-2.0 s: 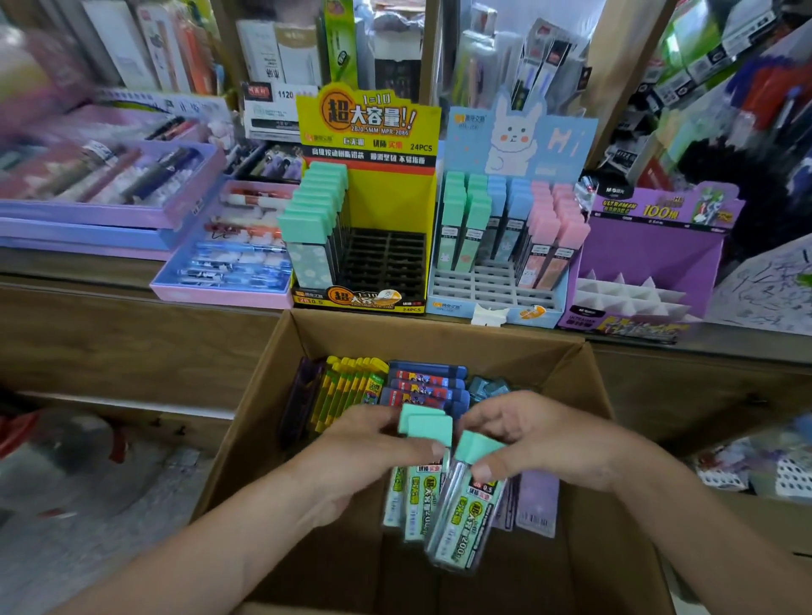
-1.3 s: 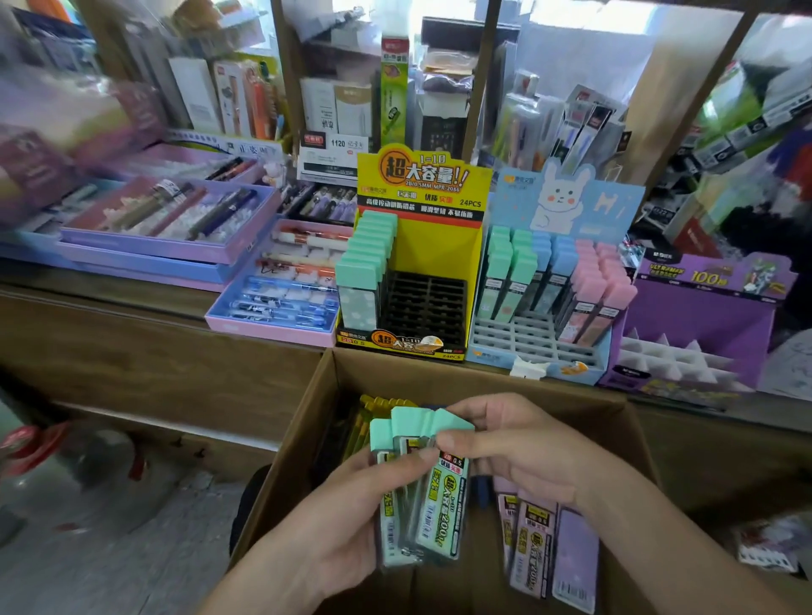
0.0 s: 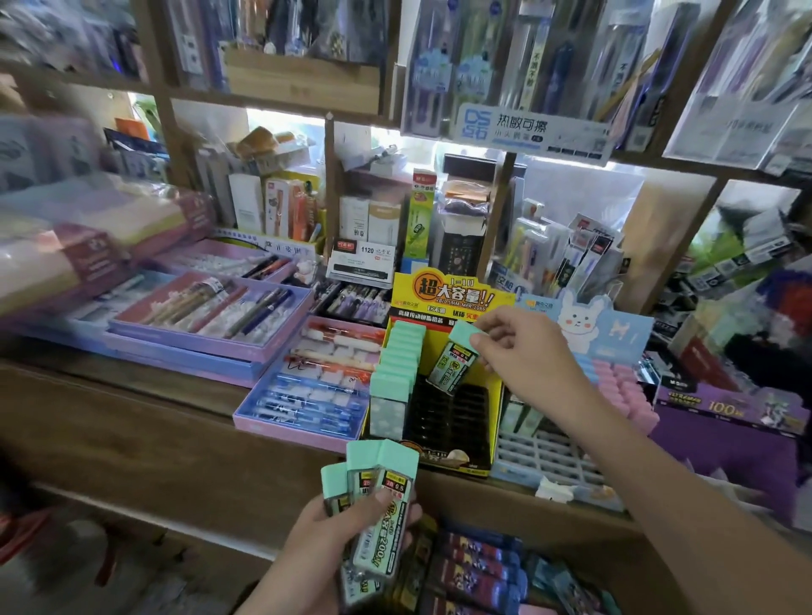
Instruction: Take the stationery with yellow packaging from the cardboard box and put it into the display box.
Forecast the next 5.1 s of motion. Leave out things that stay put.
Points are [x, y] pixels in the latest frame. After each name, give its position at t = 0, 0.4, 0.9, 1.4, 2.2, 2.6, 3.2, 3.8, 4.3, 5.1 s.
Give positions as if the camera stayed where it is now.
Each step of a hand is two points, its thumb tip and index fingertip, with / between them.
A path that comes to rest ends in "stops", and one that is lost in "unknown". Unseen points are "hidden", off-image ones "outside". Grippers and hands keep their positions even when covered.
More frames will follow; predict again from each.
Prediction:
mint green pencil lead case: [386, 510] [383, 506] [383, 505] [385, 501] [398, 492] [454, 392] [441, 356] [438, 360] [438, 362] [436, 352]
mint green pencil lead case: [362, 495] [360, 490] [360, 486] [358, 488] [365, 492] [372, 499] [370, 502] [372, 503] [376, 506] [390, 510]
left hand: [397, 507]/[403, 497] [393, 504]/[402, 496] [394, 506]/[406, 498] [391, 512]/[405, 497] [385, 492]/[395, 489] [393, 494]/[399, 484] [381, 490]/[398, 489] [381, 492]/[397, 486] [386, 497]/[395, 488] [399, 499]/[397, 473]
right hand: [473, 335]/[474, 330] [455, 335]/[453, 333] [449, 338]/[444, 325] [455, 336]/[445, 327] [411, 446]/[411, 429] [471, 362]/[469, 350] [456, 339]/[451, 332] [452, 344]/[445, 331] [454, 348]/[442, 330] [399, 459]/[399, 442]

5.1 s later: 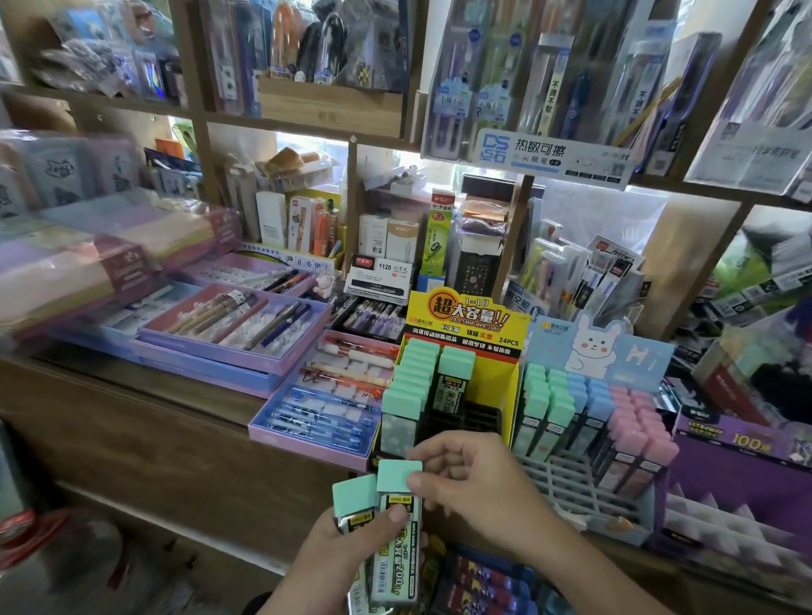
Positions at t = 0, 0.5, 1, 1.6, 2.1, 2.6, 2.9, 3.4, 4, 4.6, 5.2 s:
mint green pencil lead case: [397, 530] [460, 392] [453, 382] [448, 390] [458, 386] [458, 386] [458, 386] hidden hidden hidden hidden
mint green pencil lead case: [357, 539] [369, 546] [372, 544] [378, 544] [376, 544] [418, 488] [453, 427] [447, 383] [450, 394] [446, 401] [445, 400]
left hand: [407, 519]/[406, 492] [389, 518]/[407, 517] [385, 508]/[399, 496] [398, 527]/[407, 511] [396, 522]/[404, 509] [450, 469]/[452, 454] [479, 418]/[493, 404] [467, 370]/[463, 356] [469, 382]/[463, 366] [460, 382]/[457, 370] [481, 403]/[480, 400]
right hand: [408, 478]/[408, 461] [484, 367]/[485, 357] [471, 368]/[469, 363] [461, 372]/[457, 367] [495, 421]/[495, 420] outside [562, 614]/outside outside outside outside outside

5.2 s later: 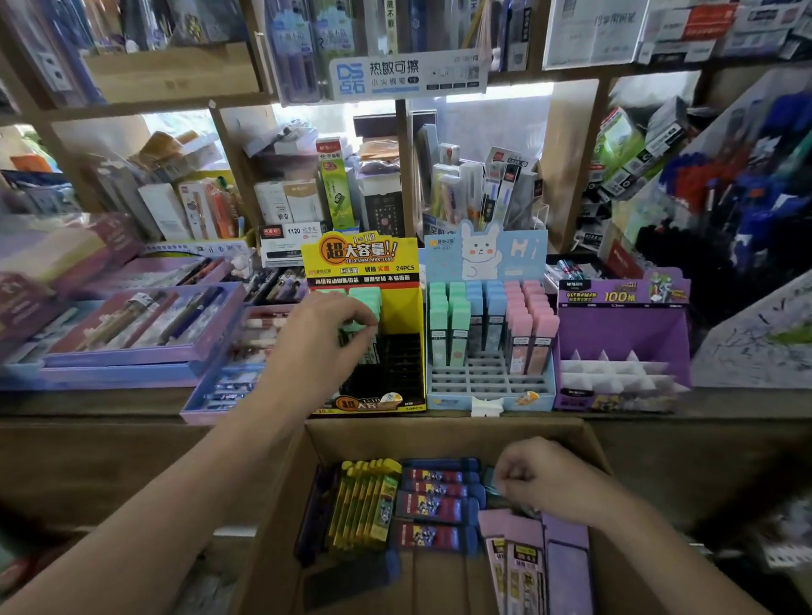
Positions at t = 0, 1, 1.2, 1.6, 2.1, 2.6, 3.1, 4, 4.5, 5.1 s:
pink pencil lead case: [495, 558] hidden hidden hidden hidden hidden [406, 493] [387, 453] [376, 429] [350, 328]
pink pencil lead case: [525, 568] [518, 586] [512, 584] [503, 575] [497, 579] [489, 575] [428, 515] [386, 508] [386, 494] [347, 488]
purple pencil lead case: [568, 567] [561, 594] [553, 582] [541, 573] [533, 573] [519, 578] [467, 520] [422, 511] [419, 497] [378, 478]
left hand: [373, 328]/[374, 325] [511, 591]/[504, 561] [504, 593]/[498, 565] [495, 588]/[493, 560] [493, 571]/[487, 565] [492, 575]/[491, 559] [435, 503]/[442, 499] [421, 530]/[425, 488] [416, 513]/[422, 466] [383, 503]/[388, 475]
right hand: [495, 485]/[493, 487] [566, 589]/[526, 496] [555, 586]/[515, 486] [522, 550]/[526, 493] [537, 573]/[533, 540] [523, 583]/[506, 553] [471, 523]/[451, 494] [383, 429]/[386, 455] [387, 399]/[381, 417] [381, 306]/[370, 296]

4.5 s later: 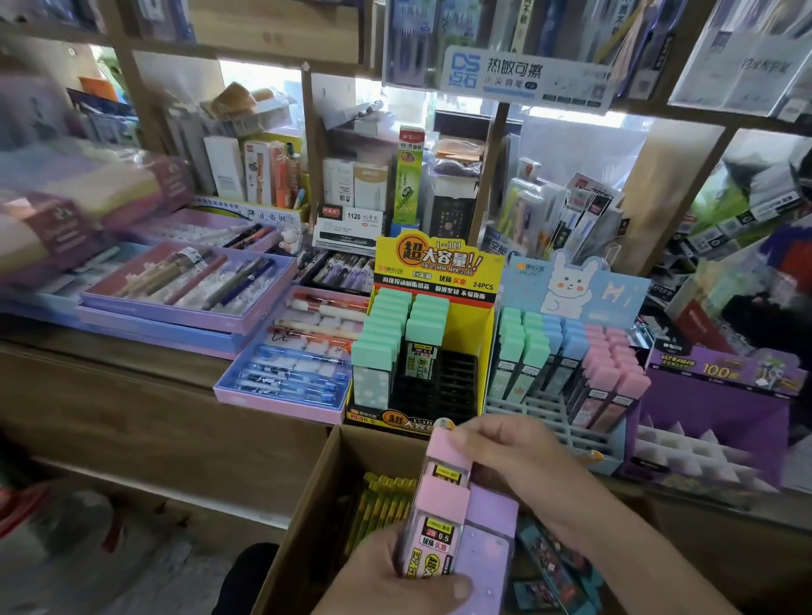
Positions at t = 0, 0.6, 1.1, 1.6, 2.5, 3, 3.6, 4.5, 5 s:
pink pencil lead case: [447, 467] [436, 347] [422, 355] [421, 355] [416, 350] [416, 350] [416, 350] hidden hidden
pink pencil lead case: [434, 535] [393, 517] [393, 516] [393, 518] [412, 491] [447, 353] [428, 360] stops
purple pencil lead case: [483, 555] [439, 520] [439, 517] [439, 522] [453, 537] [424, 523] [411, 512] [406, 505] [403, 503]
left hand: [468, 568]/[473, 510] [431, 546]/[433, 510] [432, 544]/[431, 505] [434, 549]/[434, 514] [445, 554]/[452, 518] [426, 543]/[419, 527] [412, 526]/[402, 513] [409, 519]/[399, 511] [404, 519]/[396, 511]
right hand: [451, 429]/[441, 447] [463, 326]/[457, 313] [437, 341]/[437, 328] [441, 344]/[432, 328] [423, 439]/[422, 444] [470, 338]/[470, 327] [443, 347]/[432, 330] [442, 343]/[433, 324] [440, 342]/[431, 323]

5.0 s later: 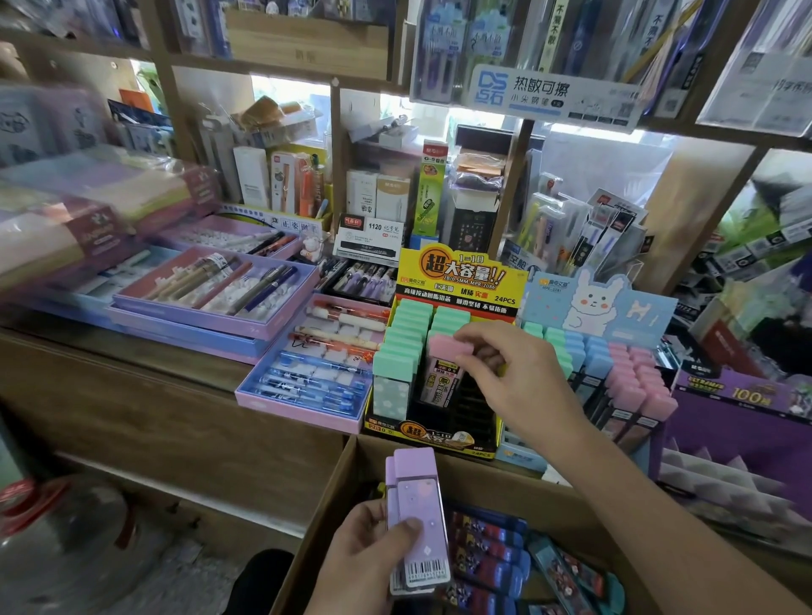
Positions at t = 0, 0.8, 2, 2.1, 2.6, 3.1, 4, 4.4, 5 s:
purple pencil lead case: [420, 517] [431, 518] [500, 338] [494, 336] [489, 345] [487, 343] [586, 347] [586, 347] hidden
purple pencil lead case: [392, 514] [397, 515] [403, 515] [405, 514] [405, 514] [406, 511] [450, 443] [488, 353] [482, 341]
left hand: [420, 534]/[412, 525] [433, 536]/[418, 513] [416, 516]/[417, 515] [418, 520]/[417, 518] [420, 518]/[417, 514] [421, 513]/[415, 510] [484, 444]/[493, 416] [510, 346]/[502, 340] [481, 320]/[488, 319]
right hand: [462, 356]/[453, 336] [457, 369]/[452, 344] [506, 316]/[501, 311] [501, 317]/[495, 311] [492, 327]/[488, 319] [499, 314]/[489, 318] [552, 553]/[551, 562] [550, 556]/[554, 566] [552, 560]/[554, 564]

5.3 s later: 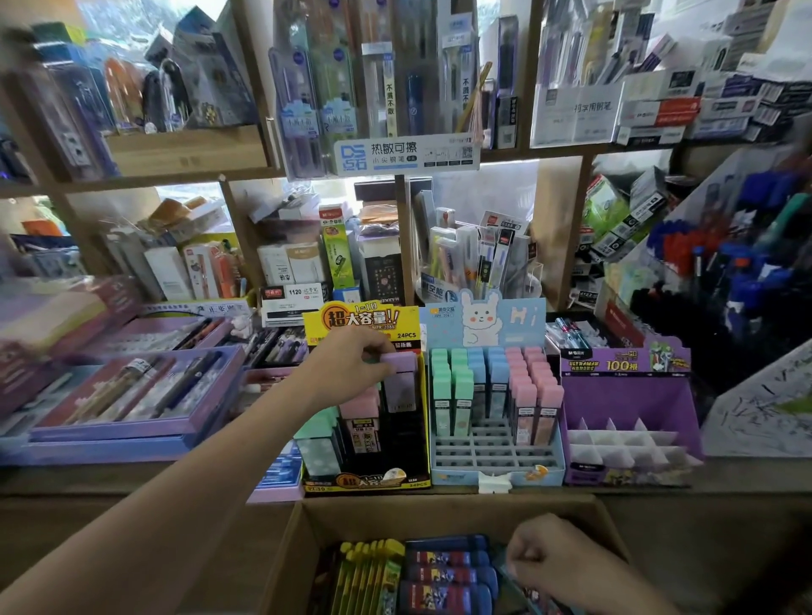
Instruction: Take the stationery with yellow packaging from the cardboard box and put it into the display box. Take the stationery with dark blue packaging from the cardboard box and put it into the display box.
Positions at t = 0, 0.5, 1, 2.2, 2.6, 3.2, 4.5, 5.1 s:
left hand: [392, 363]/[388, 365] [395, 358]/[401, 354] [390, 366]/[392, 365] outside/[400, 610] outside outside outside/[438, 533] [442, 588]/[441, 525]
right hand: [503, 566]/[508, 573] [501, 571]/[505, 574] [499, 570]/[501, 573] outside/[467, 585] [478, 612]/[465, 563] [468, 604]/[461, 570] outside outside/[482, 611]

